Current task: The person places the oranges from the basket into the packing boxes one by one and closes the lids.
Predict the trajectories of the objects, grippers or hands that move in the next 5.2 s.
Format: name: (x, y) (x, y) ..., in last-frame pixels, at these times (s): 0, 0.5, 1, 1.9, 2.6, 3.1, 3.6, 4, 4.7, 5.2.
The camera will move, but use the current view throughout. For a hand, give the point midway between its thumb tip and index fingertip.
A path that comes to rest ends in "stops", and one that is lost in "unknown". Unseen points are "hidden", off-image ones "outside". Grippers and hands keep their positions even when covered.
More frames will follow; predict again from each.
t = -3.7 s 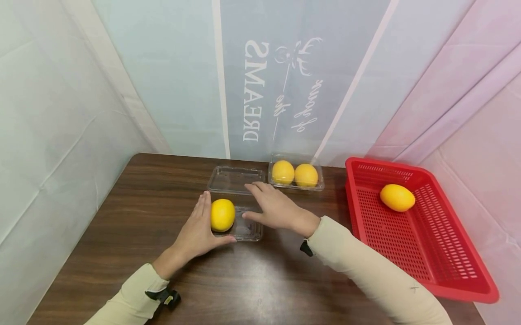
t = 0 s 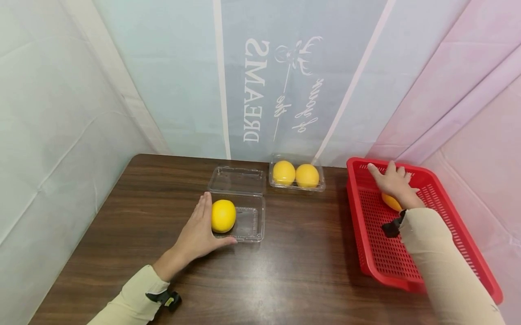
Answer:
yellow orange: (393, 201) (393, 201) (394, 195) (389, 192) (383, 192) (376, 194) (376, 196) (375, 196) (377, 195) (376, 190)
right hand: (390, 163) (413, 174) (412, 183) (390, 187) (384, 191) (378, 194) (378, 196) (377, 198) (378, 199) (378, 195)

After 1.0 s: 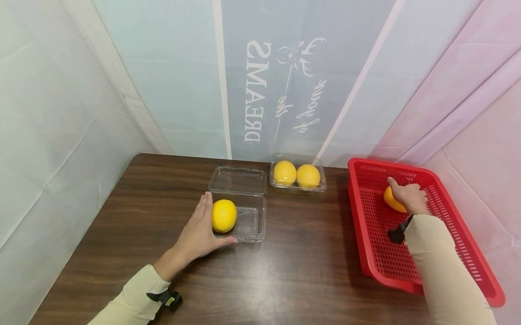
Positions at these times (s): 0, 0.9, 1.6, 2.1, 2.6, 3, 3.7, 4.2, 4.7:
yellow orange: (396, 199) (391, 196) (384, 195) (378, 197) (377, 198) (376, 199) (378, 199) (378, 194) (380, 193)
right hand: (414, 184) (391, 188) (385, 192) (379, 195) (379, 197) (378, 198) (379, 200) (379, 196) (378, 193)

